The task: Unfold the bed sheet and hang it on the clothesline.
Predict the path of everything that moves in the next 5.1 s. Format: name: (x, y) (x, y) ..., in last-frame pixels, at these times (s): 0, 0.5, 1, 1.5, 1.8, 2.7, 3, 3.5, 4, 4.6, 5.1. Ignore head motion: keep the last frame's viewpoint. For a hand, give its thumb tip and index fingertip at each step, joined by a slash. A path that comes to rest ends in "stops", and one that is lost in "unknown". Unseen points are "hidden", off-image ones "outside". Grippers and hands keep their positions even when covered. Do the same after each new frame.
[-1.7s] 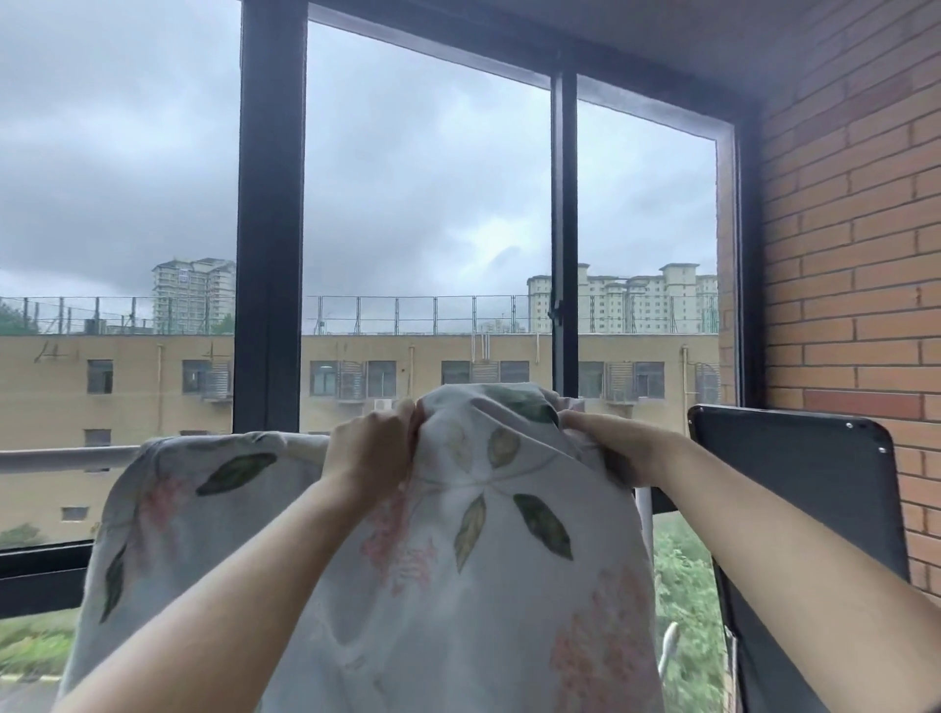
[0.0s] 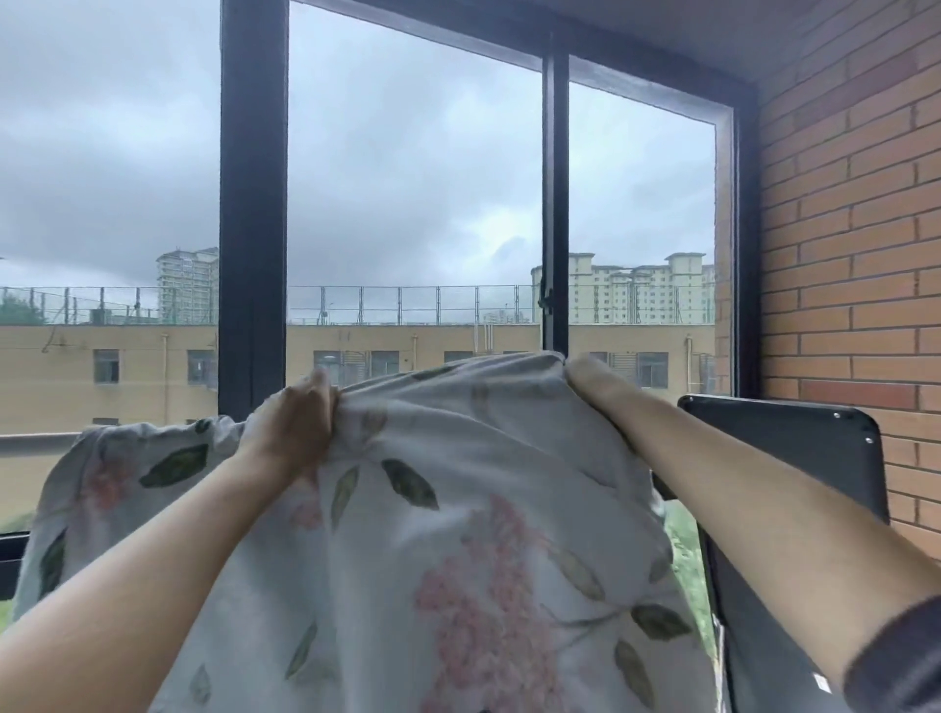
floral bed sheet: (404, 544) (338, 553) (313, 564) (307, 561) (312, 555) (330, 557) (298, 560) (255, 575) (314, 582) (270, 551) (173, 561)
right hand: (564, 368)/(553, 390) (474, 348)/(496, 363) (463, 376)/(472, 403) (515, 489)/(467, 457) (498, 350)/(485, 369) (521, 395)/(535, 408) (348, 386)/(362, 415) (367, 398)/(371, 403) (505, 417)/(505, 447) (327, 310)/(330, 326) (284, 344)/(274, 349)

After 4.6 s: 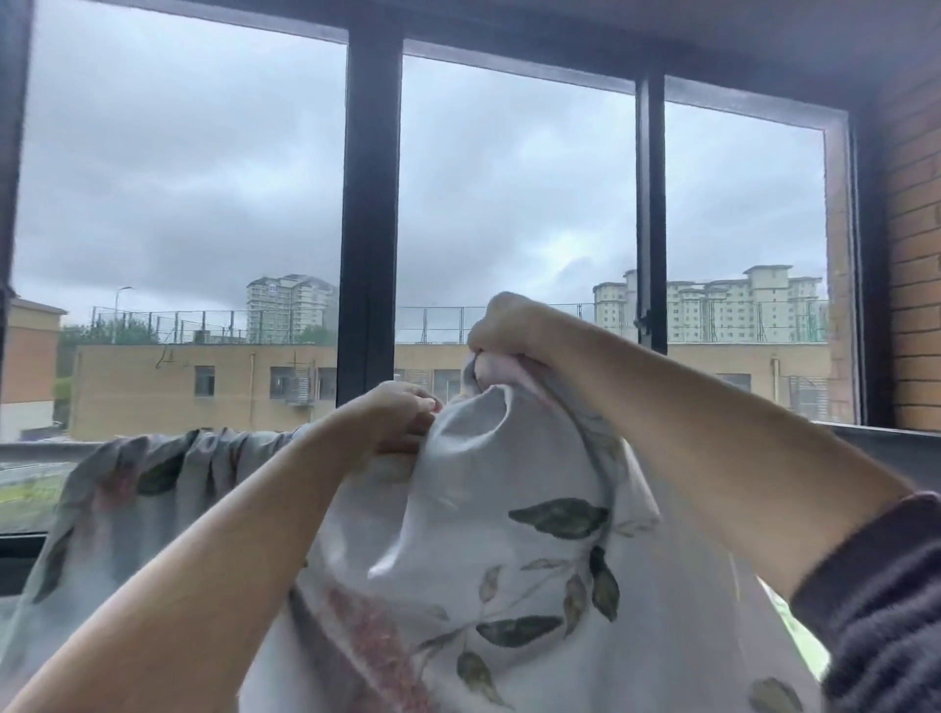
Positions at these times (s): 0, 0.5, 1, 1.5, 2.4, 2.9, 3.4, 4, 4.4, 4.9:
floral bed sheet: (434, 559) (357, 561) (364, 547) (429, 557) (324, 536) (278, 527) (297, 548) (261, 537) (196, 560) (172, 578)
left hand: (431, 409)/(446, 418) (385, 404)/(410, 410) (403, 418)/(413, 429) (491, 415)/(458, 420) unknown
right hand: (480, 334)/(479, 349) (451, 366)/(446, 370) (434, 376)/(446, 376) (452, 372)/(487, 382) unknown

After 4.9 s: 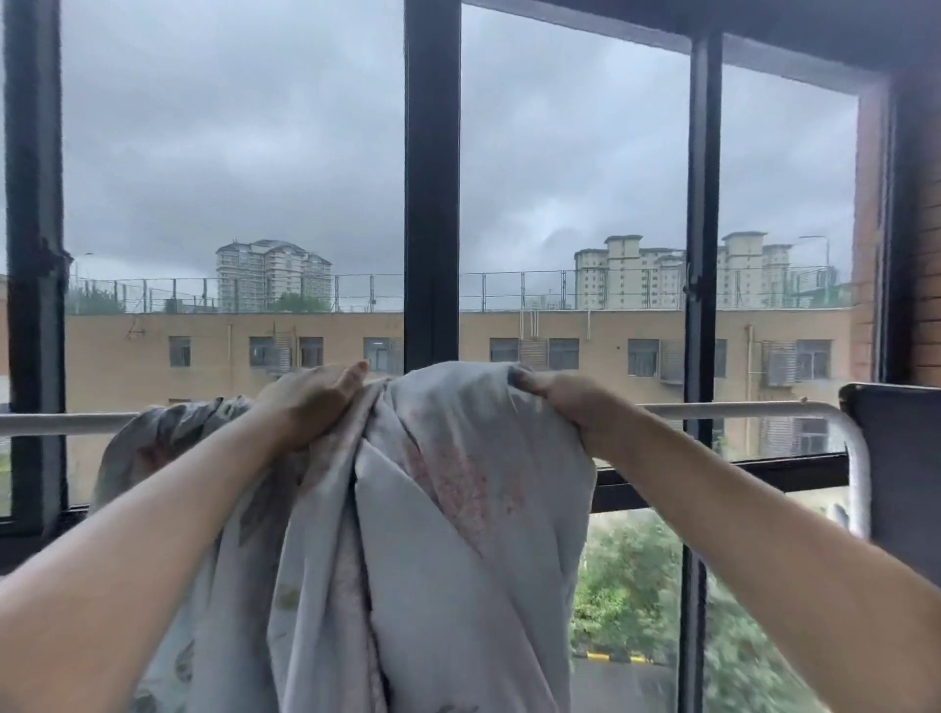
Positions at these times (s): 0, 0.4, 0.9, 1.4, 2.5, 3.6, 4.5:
floral bed sheet: (375, 537) (462, 535) (472, 533) (505, 514) (645, 545) (639, 539) (471, 646)
left hand: (364, 358)/(354, 375) (326, 372)/(315, 389) (456, 382)/(446, 409) (429, 378)/(411, 399) (653, 374)/(604, 389) (611, 340)/(605, 365) (411, 692)/(391, 636)
right hand: (494, 372)/(494, 407) (650, 254)/(668, 265) (644, 346)/(641, 367) (750, 321)/(745, 301) (820, 400)/(825, 368) (728, 347)/(711, 344) (592, 620)/(613, 549)

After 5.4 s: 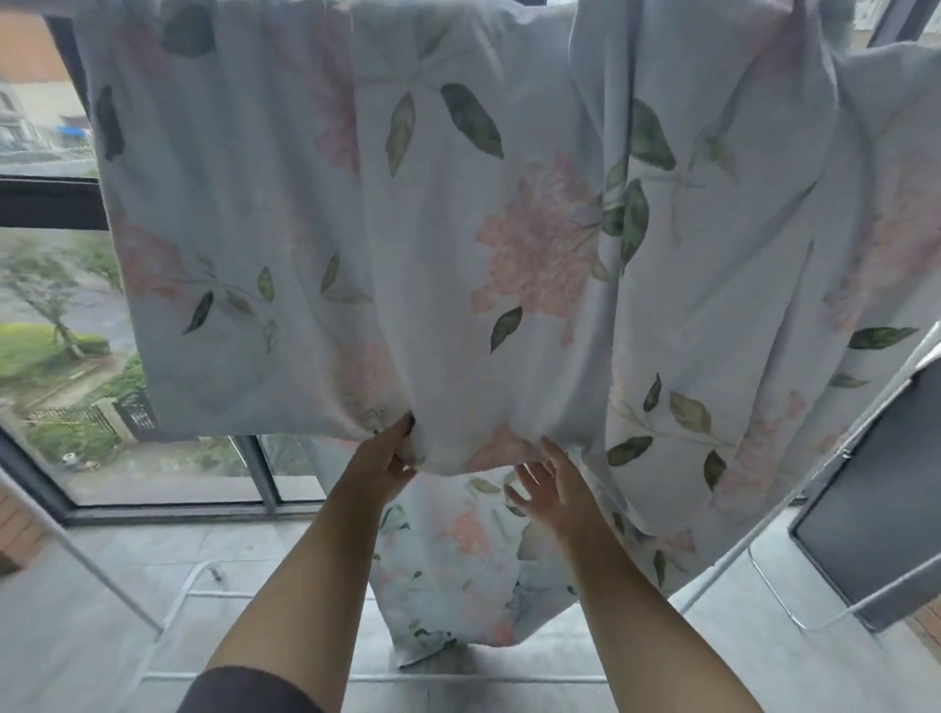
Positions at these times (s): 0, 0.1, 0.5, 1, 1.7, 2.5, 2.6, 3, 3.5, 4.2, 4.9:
floral bed sheet: (485, 279) (482, 293) (496, 312) (492, 309) (442, 321) (411, 346) (402, 339) (347, 335) (343, 297) (430, 325) (428, 338)
left hand: (417, 415)/(418, 420) (412, 425)/(406, 434) (410, 491)/(402, 501) (297, 477)/(303, 474) (181, 337)/(198, 346) (211, 391)/(209, 362) (205, 341)/(212, 343) (187, 330)/(185, 321) (74, 127)/(108, 163) (160, 290)/(181, 304) (163, 306)/(168, 292)
right hand: (534, 442)/(527, 443) (526, 446)/(522, 446) (540, 498)/(541, 510) (403, 501)/(400, 487) (380, 484)/(380, 487) (247, 348)/(292, 340) (223, 294)/(283, 285) (223, 92)/(257, 33) (263, 57)/(304, 26) (431, 290)/(461, 317) (409, 382)/(425, 420)

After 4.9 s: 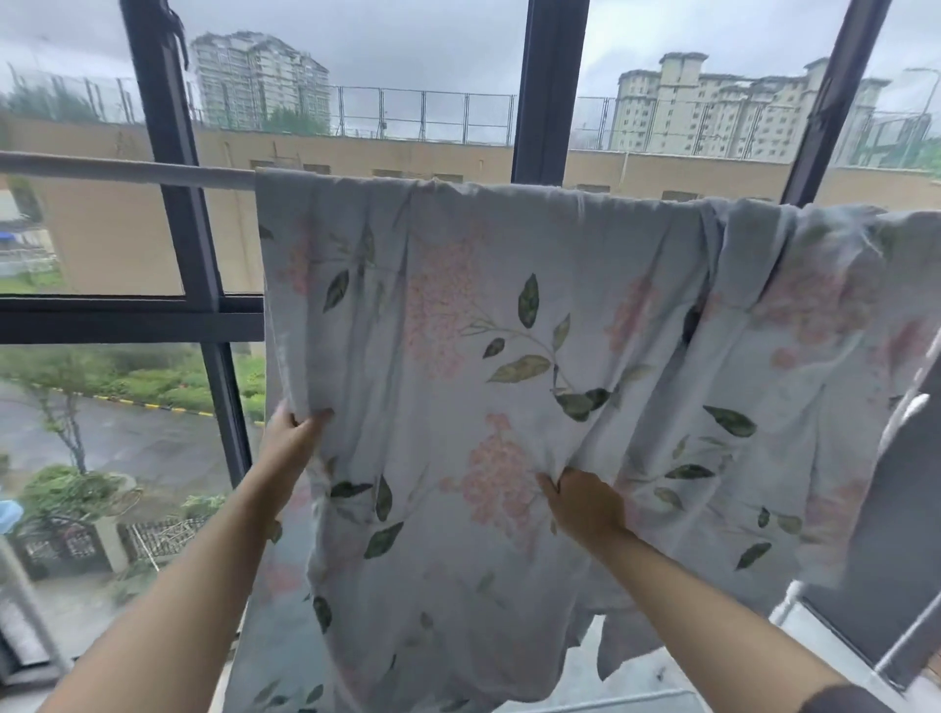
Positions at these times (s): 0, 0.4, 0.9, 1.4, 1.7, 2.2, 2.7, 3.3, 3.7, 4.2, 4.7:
floral bed sheet: (566, 426) (594, 426) (594, 408) (567, 425) (569, 425) (593, 396) (475, 331) (405, 335) (362, 335) (397, 337) (435, 334)
left hand: (329, 413)/(326, 401) (292, 247)/(296, 263) (306, 291)/(307, 316) (326, 360)/(319, 378) (311, 382)/(316, 409) (295, 297)/(307, 311) (104, 87)/(121, 103) (146, 123)/(152, 177) (133, 129)/(129, 183) (164, 139)/(164, 189) (287, 147)/(282, 177)
right hand: (540, 467)/(556, 501) (592, 286)/(619, 298) (575, 309)/(572, 331) (570, 377)/(574, 405) (551, 423)/(548, 446) (525, 325)/(538, 349) (392, 183)/(400, 179) (386, 162)/(395, 182) (245, 143)/(272, 176) (409, 167)/(441, 203) (353, 161)/(374, 193)

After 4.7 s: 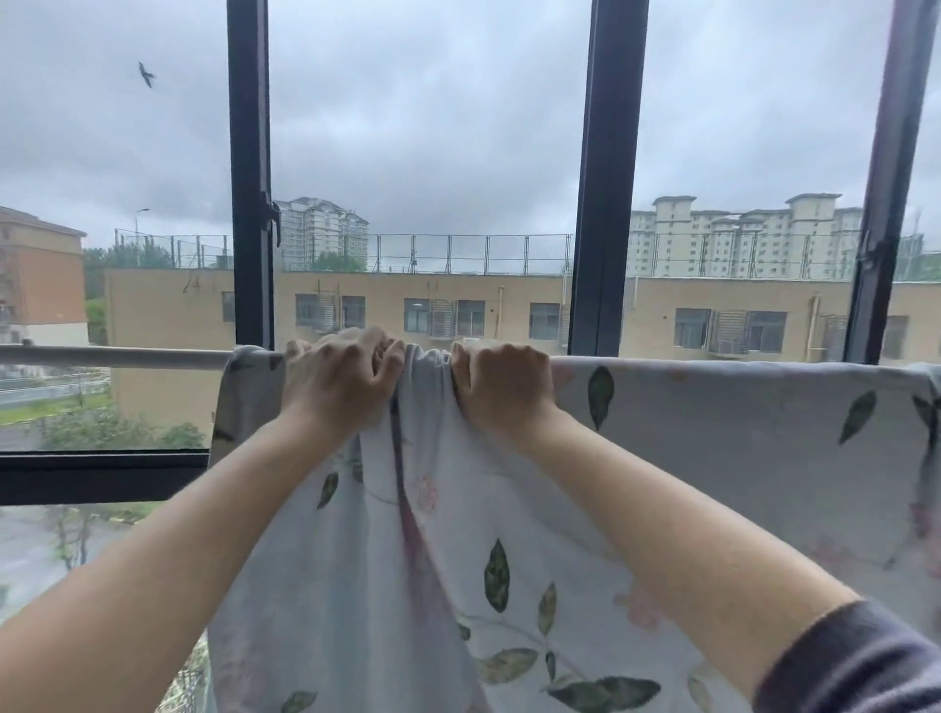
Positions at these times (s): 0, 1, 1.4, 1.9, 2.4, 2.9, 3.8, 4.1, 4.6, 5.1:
floral bed sheet: (551, 537) (629, 529) (615, 522) (611, 519) (607, 513) (578, 514) (531, 512) (514, 511) (452, 520) (386, 561)
left hand: (395, 334)/(381, 359) (474, 291)/(469, 311) (495, 302)/(476, 323) (487, 302)/(477, 321) (483, 297)/(476, 316) (439, 328)/(441, 336) (330, 339)/(315, 376) (283, 337)/(270, 371) (198, 337)/(187, 374) (242, 345)/(242, 377)
right hand: (458, 342)/(472, 369) (685, 327)/(674, 341) (594, 330)/(592, 338) (565, 335)/(567, 348) (607, 292)/(603, 308) (507, 330)/(505, 348) (502, 327)/(501, 342) (492, 331)/(496, 348) (457, 346)/(482, 366) (315, 346)/(351, 372)

